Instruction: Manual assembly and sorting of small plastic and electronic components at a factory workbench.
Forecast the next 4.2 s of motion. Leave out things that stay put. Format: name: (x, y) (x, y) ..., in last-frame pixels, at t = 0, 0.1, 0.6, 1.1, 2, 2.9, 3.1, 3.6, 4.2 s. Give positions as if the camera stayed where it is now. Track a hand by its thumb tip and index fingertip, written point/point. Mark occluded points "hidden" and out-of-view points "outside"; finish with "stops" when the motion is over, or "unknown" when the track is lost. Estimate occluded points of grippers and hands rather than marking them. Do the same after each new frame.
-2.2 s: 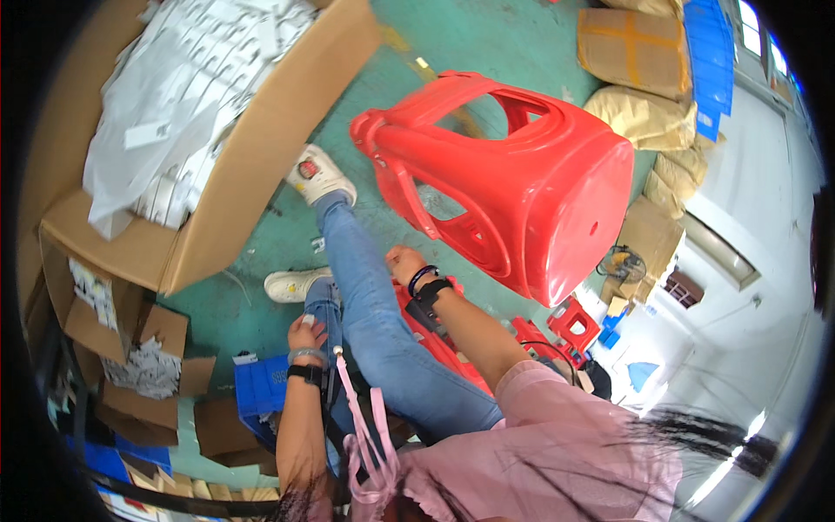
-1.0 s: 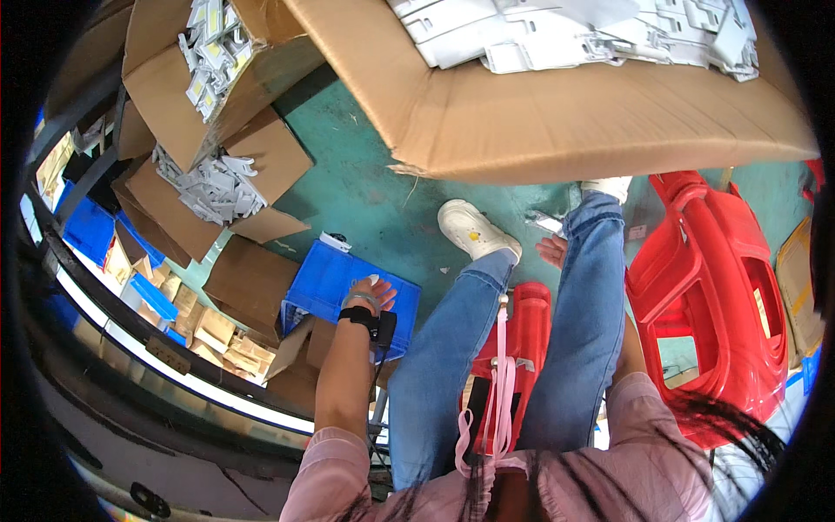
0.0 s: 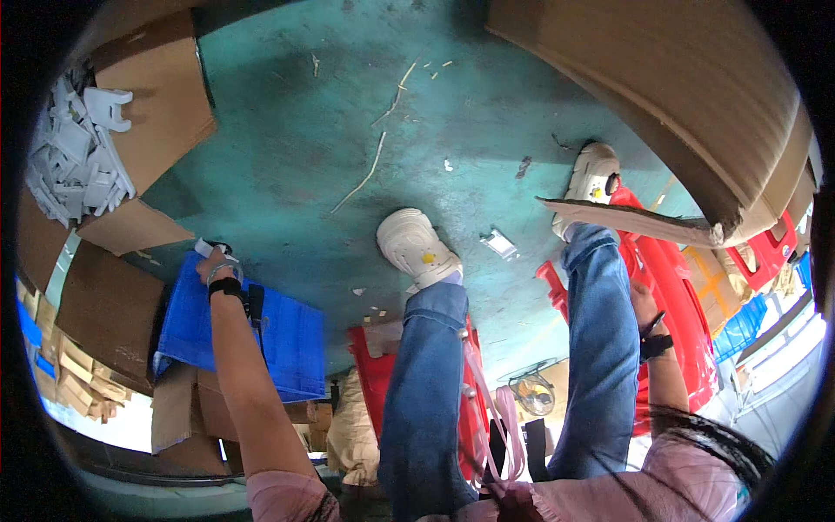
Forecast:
white plastic clip part: (498, 244) (498, 244) (498, 243) (510, 244) (497, 240) (546, 274) (647, 322) (801, 199) (707, 139)
white plastic clip part: (206, 248) (217, 243) (231, 264) (241, 262) (265, 276) hidden hidden hidden hidden
white plastic clip part: hidden hidden hidden hidden hidden (465, 5) (465, 5) (722, 30) hidden
left hand: (214, 244)/(218, 253) (227, 240)/(223, 253) (222, 258)/(208, 246) (233, 252)/(223, 252) (283, 273)/(270, 278) (413, 200)/(396, 175) (447, 95)/(429, 43) (381, 71)/(368, 61) unknown
right hand: (621, 283)/(611, 279) (639, 269)/(638, 262) (506, 260)/(510, 260) (514, 251)/(515, 251) (510, 250)/(512, 246) (550, 275)/(540, 275) (627, 324)/(623, 317) (776, 198)/(764, 198) (696, 137)/(681, 131)

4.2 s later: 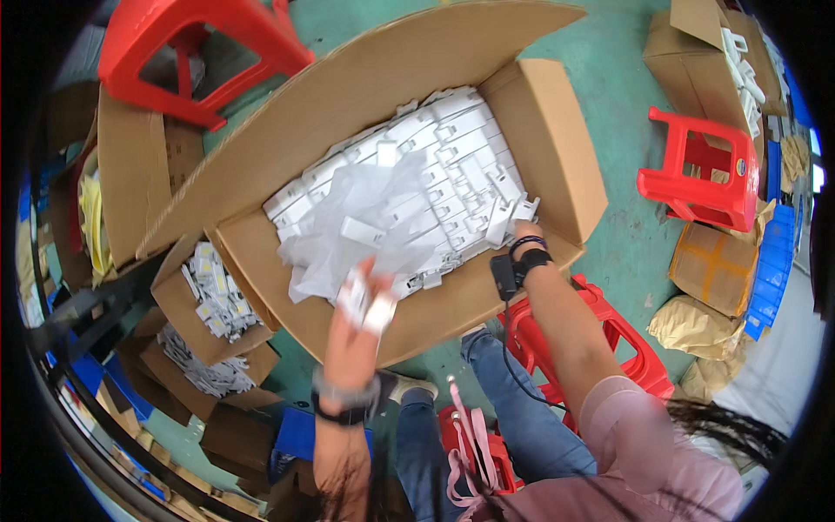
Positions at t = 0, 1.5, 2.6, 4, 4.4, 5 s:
bunch of white plastic parts: hidden (486, 179) (490, 177) hidden hidden outside
left hand: (384, 301)/(369, 263) (479, 165)/(439, 143) (489, 184)/(463, 153) outside unknown
right hand: (514, 219)/(509, 221) (485, 194)/(508, 208) (490, 200)/(504, 214) outside/(415, 519) unknown

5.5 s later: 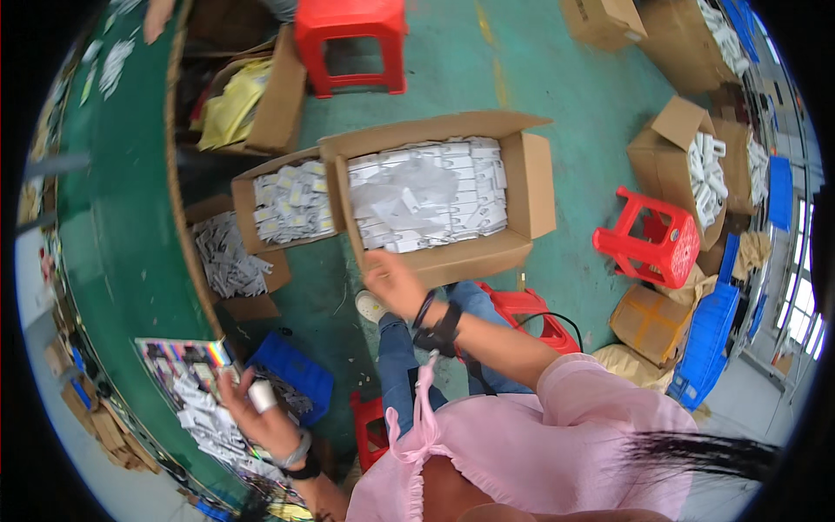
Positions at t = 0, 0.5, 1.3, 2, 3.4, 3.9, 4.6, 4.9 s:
bunch of white plastic parts: hidden hidden hidden hidden (454, 234) (463, 237) (473, 224) (303, 241)
left hand: (257, 392)/(226, 372) (442, 176)/(441, 160) (455, 172)/(451, 152) (455, 184)/(459, 163) (467, 218)/(454, 209) (474, 232)/(457, 226) (482, 228)/(467, 212) (343, 246)/(289, 232)
right hand: (368, 282)/(366, 260) (468, 223)/(465, 229) (469, 220)/(472, 243) (456, 236)/(464, 250) (465, 234)/(471, 239) (480, 226)/(464, 233) (483, 210)/(470, 209) (319, 203)/(298, 201)

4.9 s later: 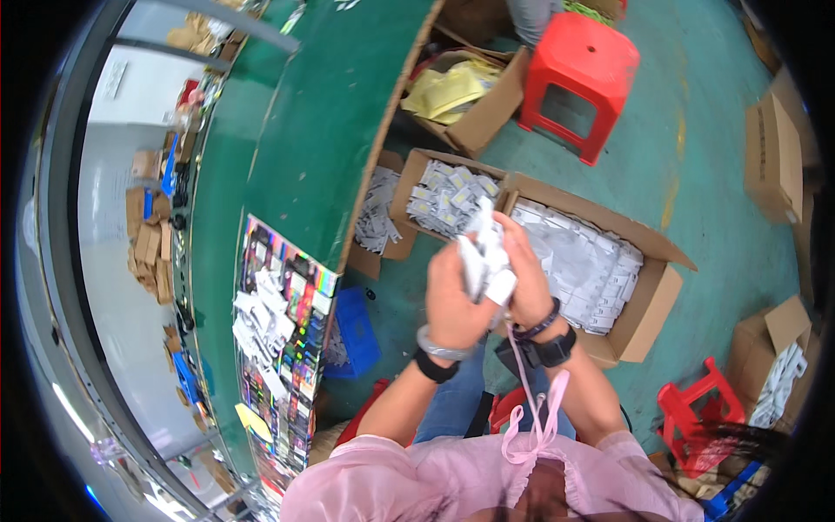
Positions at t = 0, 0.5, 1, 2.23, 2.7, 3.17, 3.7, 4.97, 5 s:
bunch of white plastic parts: (484, 254) (247, 251) (286, 244) stops
bunch of white plastic parts: hidden hidden hidden (538, 313) (532, 311) (524, 316) (541, 320) (295, 205) (295, 205)
left hand: (508, 278)/(474, 238) (269, 266)/(241, 256) (333, 268)/(323, 242) (524, 298)/(516, 294) (520, 293)/(515, 292) (524, 295)/(519, 298) (552, 312)/(550, 323) (324, 289)/(316, 258) (362, 291)/(359, 263)
right hand: (511, 234)/(492, 218) (261, 239)/(270, 220) (401, 250)/(403, 226) (550, 319)/(565, 313) (549, 299)/(548, 314) (537, 299)/(533, 309) (551, 313)/(542, 322) (371, 268)/(368, 236) (415, 271)/(416, 246)

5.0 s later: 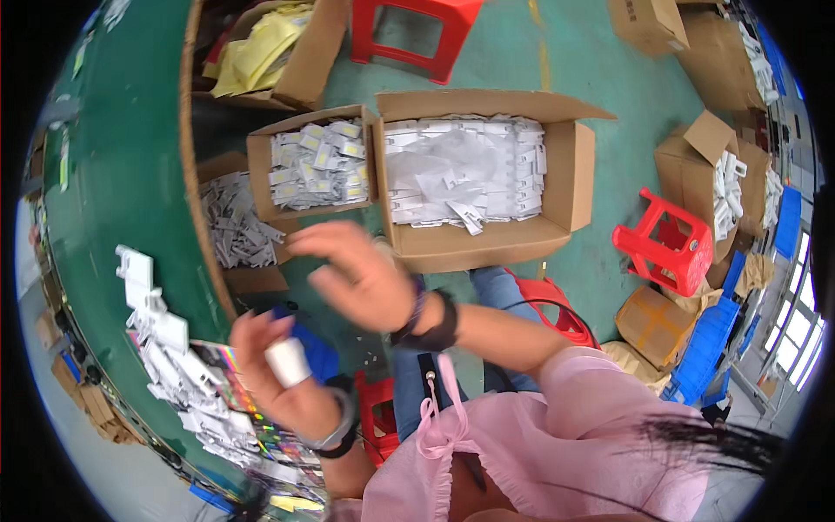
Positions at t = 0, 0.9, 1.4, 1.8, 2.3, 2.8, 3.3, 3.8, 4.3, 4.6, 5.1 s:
translucent white packing sheet: (441, 164) (441, 164) (438, 159) (445, 174) (330, 87) (206, 73) (280, 63) stops
white plastic clip part: (466, 217) (452, 222) (433, 170) (426, 191) (240, 69) (248, 48) (291, 21) (446, 120) (459, 129) (471, 137) (471, 179)
white plastic clip part: (450, 171) (450, 171) (439, 182) (480, 202) (482, 224) (484, 252) (502, 213) (463, 164) (456, 160) hidden hidden
left hand: (281, 347)/(253, 316) (454, 233)/(449, 237) (424, 196)/(410, 179) (433, 221)/(414, 203) (266, 58)/(248, 61) (257, 64)/(246, 53) (281, 41)/(251, 20) (437, 137)/(429, 121) (456, 143)/(443, 129) (466, 157)/(454, 139) (460, 199)/(453, 182)
right hand: (323, 277)/(304, 247) (464, 220)/(467, 224) (439, 191)/(441, 185) (476, 207)/(478, 205) (480, 226)/(481, 221) (488, 260)/(490, 253) (499, 214)/(498, 209) (460, 167)/(463, 166) (463, 143)/(462, 154) (473, 146)/(462, 152) (468, 188)/(453, 186)

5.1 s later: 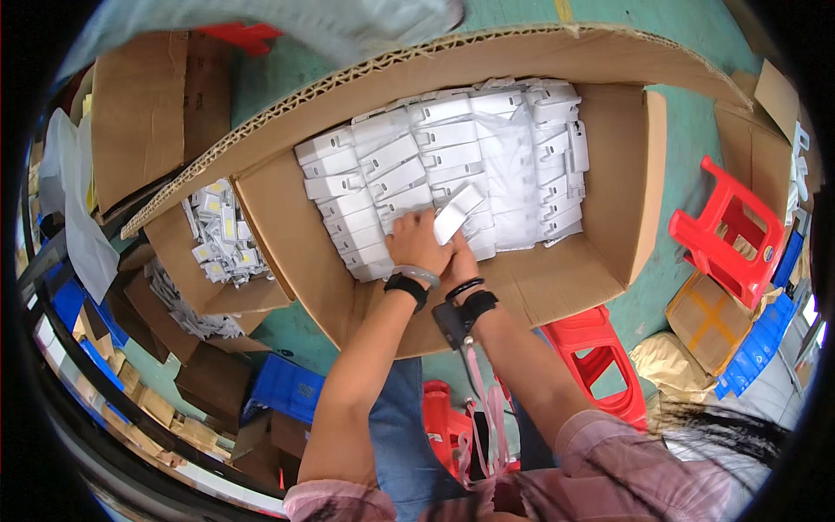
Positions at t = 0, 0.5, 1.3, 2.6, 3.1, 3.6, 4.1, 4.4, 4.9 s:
white plastic clip part: (457, 213) (417, 180) (429, 188) hidden hidden hidden hidden hidden hidden
bunch of white plastic parts: hidden (420, 236) (421, 229) (477, 278) (144, 517) (173, 506) (173, 504) (170, 509) (176, 503)
left hand: (446, 242)/(432, 213) (415, 198)/(398, 146) (432, 204)/(411, 181) (473, 351)/(445, 305) unknown
right hand: (458, 220)/(435, 215) (451, 232)/(440, 244) (441, 218)/(437, 235) (505, 302)/(462, 278) unknown

